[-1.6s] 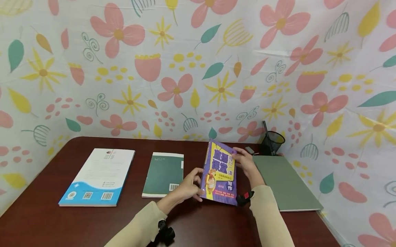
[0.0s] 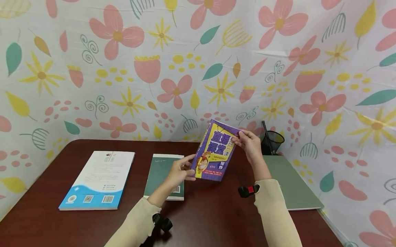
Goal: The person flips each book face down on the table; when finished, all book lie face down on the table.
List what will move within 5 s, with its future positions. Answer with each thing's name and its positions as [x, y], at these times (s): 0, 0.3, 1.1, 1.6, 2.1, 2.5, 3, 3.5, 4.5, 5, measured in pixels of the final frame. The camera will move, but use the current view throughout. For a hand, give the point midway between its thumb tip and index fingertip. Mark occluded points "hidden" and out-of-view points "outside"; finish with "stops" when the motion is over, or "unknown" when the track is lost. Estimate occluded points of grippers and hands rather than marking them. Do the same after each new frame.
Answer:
purple and yellow book: [216, 151] [214, 150] [211, 151] [211, 154] [212, 154] [217, 158] [223, 168] [222, 174] [221, 179] [221, 180]
left hand: [202, 162] [198, 163] [195, 158] [193, 158] [193, 161] [197, 165] [206, 179] [211, 192] [214, 197] [201, 169]
right hand: [246, 131] [246, 131] [248, 135] [243, 138] [244, 140] [246, 144] [247, 150] [241, 151] [236, 153] [257, 170]

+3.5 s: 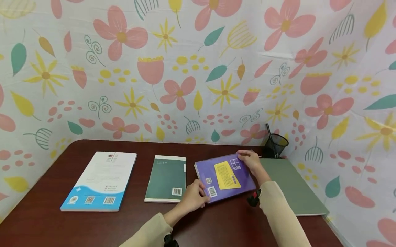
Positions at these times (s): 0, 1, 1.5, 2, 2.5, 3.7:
purple and yellow book: [225, 177] [224, 182] [224, 183] [223, 182] [222, 184] [217, 182]
left hand: [214, 195] [216, 201] [204, 172] [205, 178] [208, 187] [208, 196]
right hand: [245, 153] [239, 156] [261, 173] [256, 179] [251, 172] [235, 161]

